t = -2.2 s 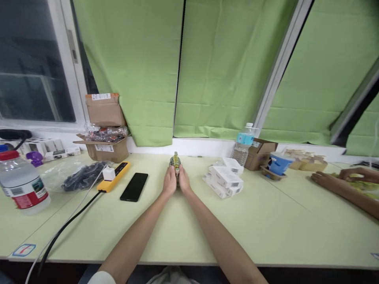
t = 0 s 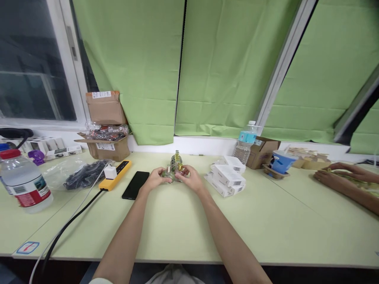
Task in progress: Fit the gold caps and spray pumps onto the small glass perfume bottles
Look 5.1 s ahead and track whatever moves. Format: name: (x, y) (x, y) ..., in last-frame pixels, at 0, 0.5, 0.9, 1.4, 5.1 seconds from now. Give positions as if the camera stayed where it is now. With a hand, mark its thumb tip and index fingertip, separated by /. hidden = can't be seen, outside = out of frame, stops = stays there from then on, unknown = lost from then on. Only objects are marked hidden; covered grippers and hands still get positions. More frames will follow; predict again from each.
pink glass perfume bottle with gold cap: (183, 172) (182, 175) (183, 175) (183, 177) (181, 180)
left hand: (172, 181)/(169, 174) (172, 181)/(169, 174) (174, 182)/(172, 174) (164, 163)/(168, 167) unknown
right hand: (179, 175)/(181, 170) (181, 178)/(183, 170) (180, 180)/(182, 169) (194, 165)/(185, 170) (188, 163)/(179, 164)

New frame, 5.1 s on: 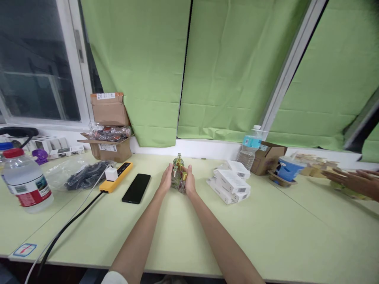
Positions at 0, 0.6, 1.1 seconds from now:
right hand: (191, 167)/(181, 167) (193, 171)/(187, 170) (191, 173)/(188, 171)

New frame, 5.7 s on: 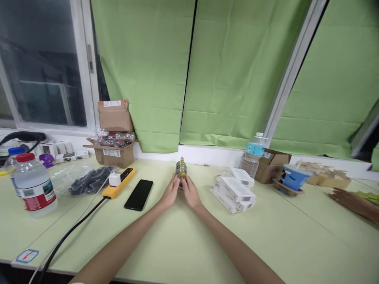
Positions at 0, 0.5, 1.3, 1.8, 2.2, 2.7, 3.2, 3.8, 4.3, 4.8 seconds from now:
left hand: (179, 181)/(179, 174) (182, 190)/(180, 178) (179, 188)/(180, 178) (181, 190)/(181, 181) (186, 196)/(182, 183) (184, 195)/(180, 186) (181, 198)/(179, 189) (179, 189)/(179, 183) (178, 187)/(180, 183) (180, 193)/(180, 183)
right hand: (183, 182)/(185, 174) (186, 188)/(185, 177) (185, 186)/(182, 180) (182, 191)/(183, 186) (185, 190)/(182, 184) (183, 191)/(179, 191) (181, 192)/(180, 189) stops

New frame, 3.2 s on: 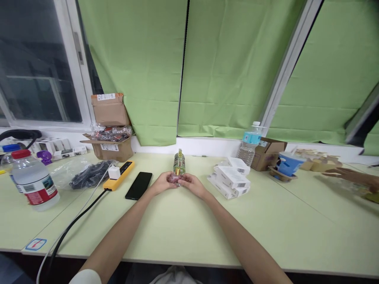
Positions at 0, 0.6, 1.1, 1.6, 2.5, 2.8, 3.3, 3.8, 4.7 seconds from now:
left hand: (179, 188)/(177, 180) (178, 179)/(178, 174) (177, 177)/(179, 174) (179, 183)/(178, 174) (178, 180)/(181, 171) (182, 180)/(183, 173) (181, 183)/(180, 176) (177, 175)/(180, 175) (180, 179)/(183, 177)

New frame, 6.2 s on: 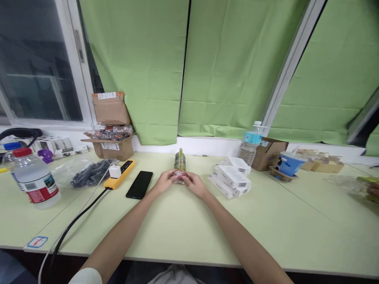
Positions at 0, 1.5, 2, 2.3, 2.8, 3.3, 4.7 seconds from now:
pink glass perfume bottle with gold cap: (179, 177) (191, 173) (188, 176) (187, 177) (190, 174) (188, 175) (187, 176)
right hand: (183, 177)/(180, 178) (191, 173)/(192, 172) (187, 177)/(187, 173) (184, 181)/(185, 178) (191, 171)/(191, 174) (189, 174)/(191, 176) (187, 173)/(190, 177)

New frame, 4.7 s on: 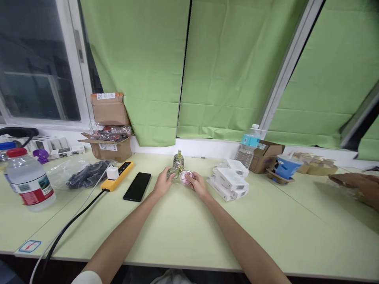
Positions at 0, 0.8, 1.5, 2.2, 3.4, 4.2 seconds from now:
left hand: (175, 175)/(174, 170) (176, 175)/(175, 171) (175, 172)/(172, 170) (175, 174)/(172, 171) (182, 186)/(176, 173) (182, 190)/(180, 173)
right hand: (185, 175)/(188, 179) (187, 174)/(189, 173) (189, 174)/(189, 173) (189, 174)/(189, 173) (181, 183)/(183, 178) (179, 184)/(182, 174)

